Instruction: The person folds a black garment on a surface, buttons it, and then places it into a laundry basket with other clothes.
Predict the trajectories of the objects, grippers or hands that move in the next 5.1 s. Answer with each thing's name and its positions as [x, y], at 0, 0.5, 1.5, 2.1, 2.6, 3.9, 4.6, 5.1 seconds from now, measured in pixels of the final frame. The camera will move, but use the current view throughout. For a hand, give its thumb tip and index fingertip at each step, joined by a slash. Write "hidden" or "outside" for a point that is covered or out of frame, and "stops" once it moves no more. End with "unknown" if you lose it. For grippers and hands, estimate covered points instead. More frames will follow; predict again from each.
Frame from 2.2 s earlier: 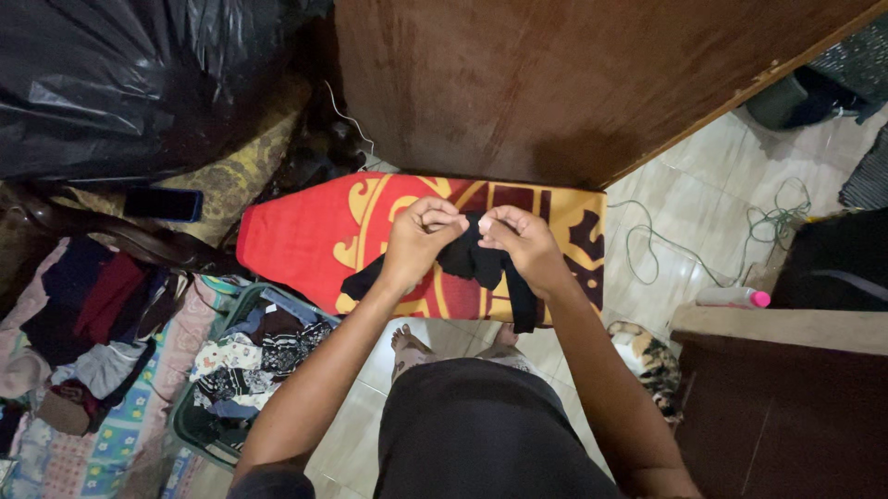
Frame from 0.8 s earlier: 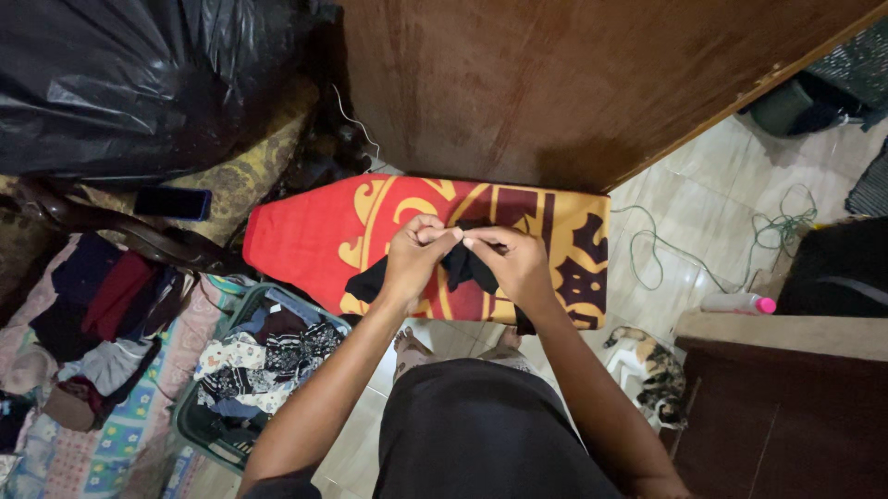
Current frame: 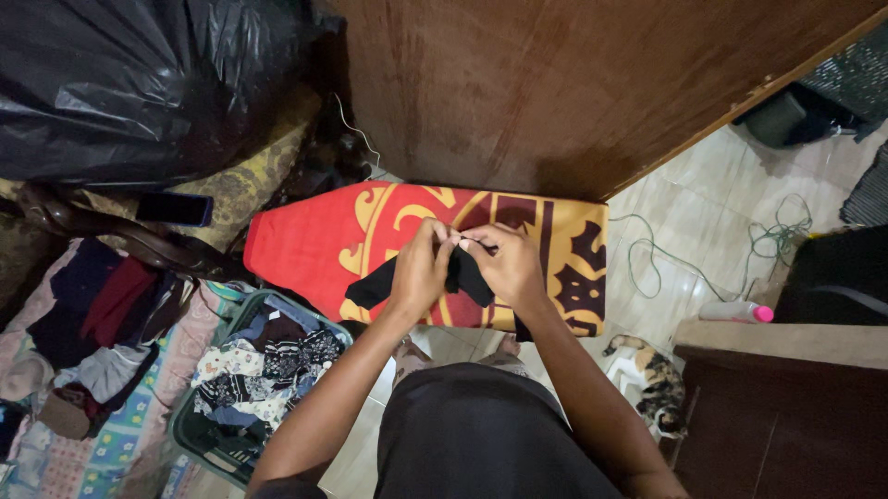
left hand: [453, 237]/[441, 236] [455, 245]/[450, 230] [457, 249]/[443, 238] [448, 242]/[437, 242] [449, 250]/[439, 228] [455, 250]/[455, 253] [430, 265]/[427, 269] [417, 270]/[418, 267]
right hand: [465, 244]/[468, 234] [468, 240]/[466, 230] [467, 245]/[468, 237] [456, 244]/[455, 236] [465, 246]/[467, 236] [476, 238]/[476, 223] [489, 238]/[489, 235] [492, 262]/[493, 252]

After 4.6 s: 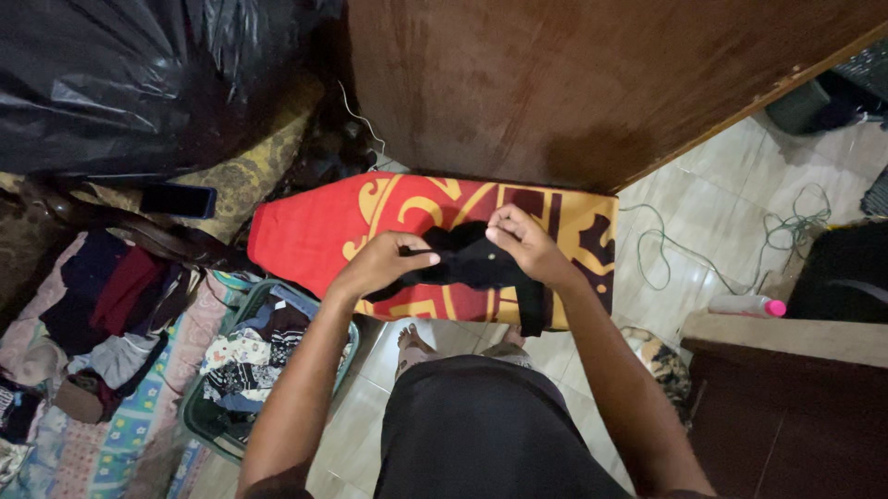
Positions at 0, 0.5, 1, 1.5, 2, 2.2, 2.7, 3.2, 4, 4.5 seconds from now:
black buttoned cardigan: [465, 262] [461, 265] [465, 269] [462, 278] [461, 286] [460, 289] [461, 287] [462, 283] [464, 280] [456, 271]
left hand: [432, 260]/[428, 263] [419, 265]/[420, 261] [444, 255]/[450, 250] [454, 261]/[453, 253] [451, 265]/[454, 261] [452, 270]/[457, 265] [453, 263]/[453, 258] [452, 256]/[451, 246] [459, 252]/[465, 251] [427, 235]/[434, 257]
right hand: [491, 233]/[491, 230] [494, 257]/[495, 248] [478, 252]/[480, 249] [467, 258]/[466, 257] [464, 264]/[461, 258] [465, 271]/[461, 247] [466, 263]/[467, 256] [470, 259]/[469, 252] [471, 238]/[469, 234] [487, 247]/[481, 248]

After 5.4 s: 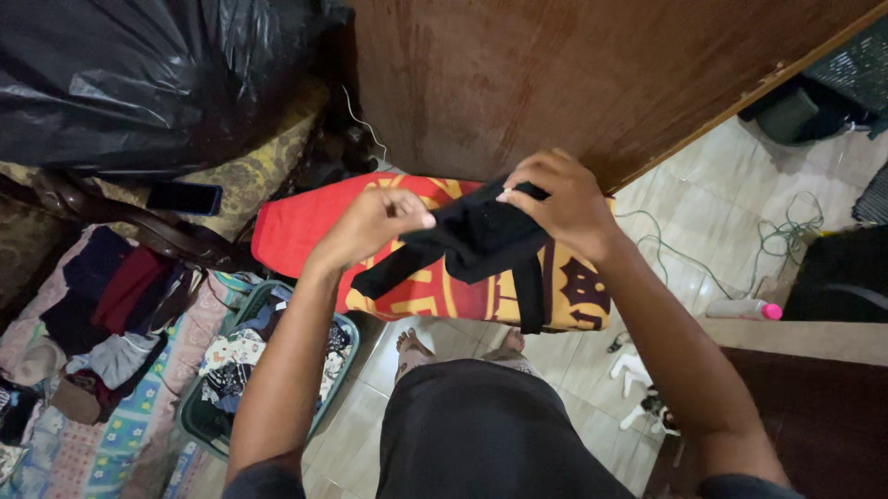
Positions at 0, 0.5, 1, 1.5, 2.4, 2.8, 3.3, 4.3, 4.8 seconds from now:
black buttoned cardigan: [479, 233] [472, 257] [469, 228] stops
left hand: [429, 222]/[422, 228] [456, 246]/[461, 241] [464, 251]/[463, 236] [458, 248]/[453, 232] [457, 253]/[441, 241] [457, 253]/[449, 241] [461, 263]/[455, 245] [461, 257]/[453, 240] [459, 256]/[452, 235]
right hand: [503, 204]/[512, 193] [483, 248]/[491, 242] [477, 255]/[482, 246] [472, 254]/[475, 243] [472, 254]/[479, 248] [469, 258]/[476, 244] [472, 266]/[474, 257] [466, 256]/[464, 244] [467, 254]/[465, 247]

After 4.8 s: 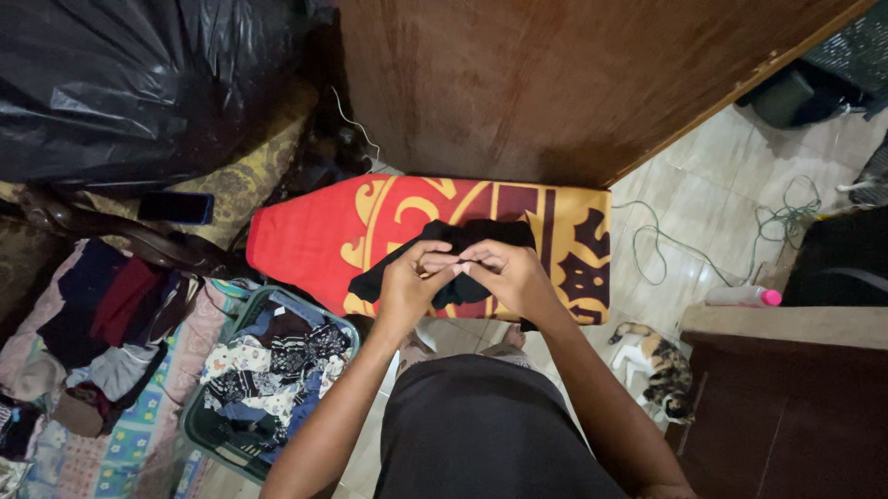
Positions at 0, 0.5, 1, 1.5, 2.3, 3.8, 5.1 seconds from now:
black buttoned cardigan: [462, 238] [462, 282] [462, 279] [458, 282] [457, 289] [463, 282] [459, 281]
left hand: [458, 266]/[451, 246] [459, 266]/[458, 250] [452, 262]/[446, 237] [450, 265]/[436, 231] [454, 260]/[441, 238] [459, 263]/[463, 253] [443, 249]/[461, 256]

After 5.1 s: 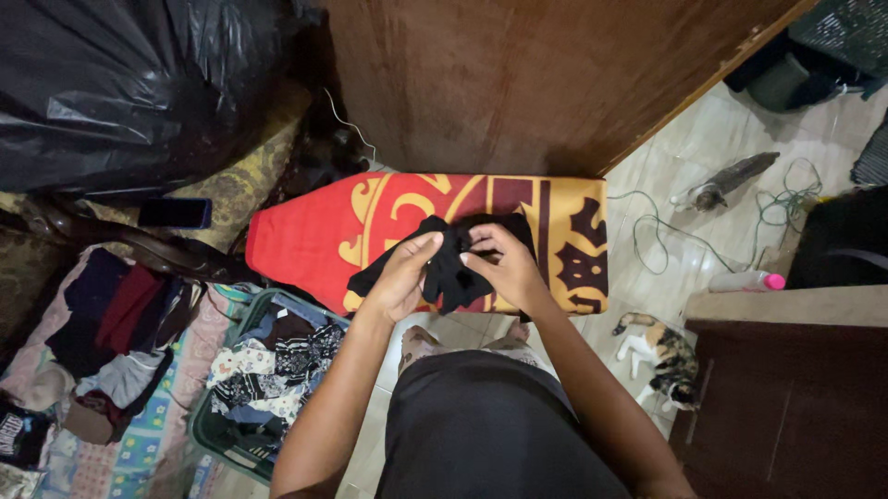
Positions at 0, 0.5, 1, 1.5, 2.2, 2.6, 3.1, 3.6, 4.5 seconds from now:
black buttoned cardigan: [454, 268] [456, 264] [457, 262] [472, 271] [477, 263] [476, 239] [486, 249] [489, 207] [547, 161]
left hand: [437, 236]/[455, 242] [436, 249]/[435, 249] [418, 233]/[428, 242] [429, 260]/[429, 268] [454, 255]/[438, 249] [362, 223]/[355, 221] [450, 238]/[438, 222] [437, 166]/[416, 136] [454, 38]/[446, 47]
right hand: [464, 257]/[470, 240] [492, 226]/[496, 221] [494, 222]/[506, 221] [495, 315]/[500, 308] [467, 243]/[488, 217] [580, 212]/[581, 211] [507, 228]/[518, 207] [560, 170]/[585, 168] [677, 156]/[691, 117]

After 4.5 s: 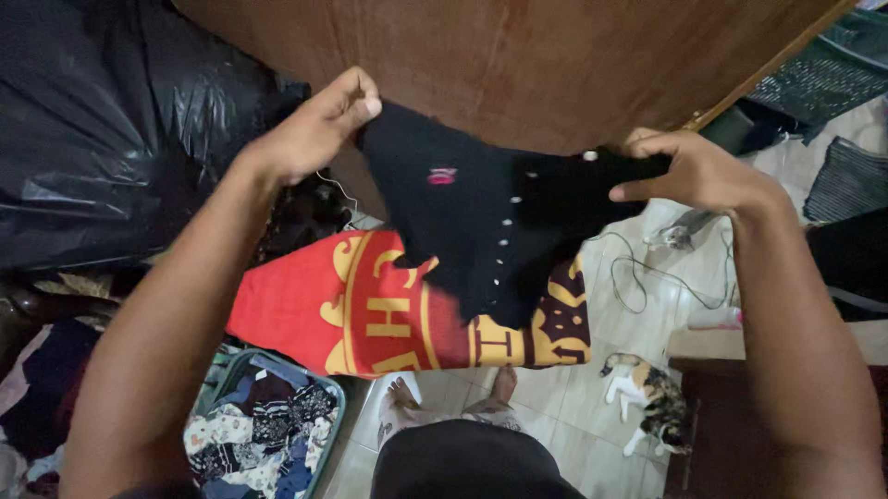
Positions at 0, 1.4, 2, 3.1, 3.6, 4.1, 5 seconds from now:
black buttoned cardigan: [488, 215] [488, 257] [468, 237] [442, 231] [452, 233] [442, 234] [446, 238]
left hand: [377, 106]/[371, 115] [402, 195]/[405, 187] [364, 232]/[360, 224] [379, 320]/[376, 319] stops
right hand: [617, 199]/[628, 158] [426, 347]/[426, 328] [470, 292]/[472, 282] [562, 256]/[564, 255] [486, 253]/[488, 235] [532, 229]/[537, 220] [637, 201]/[641, 200]

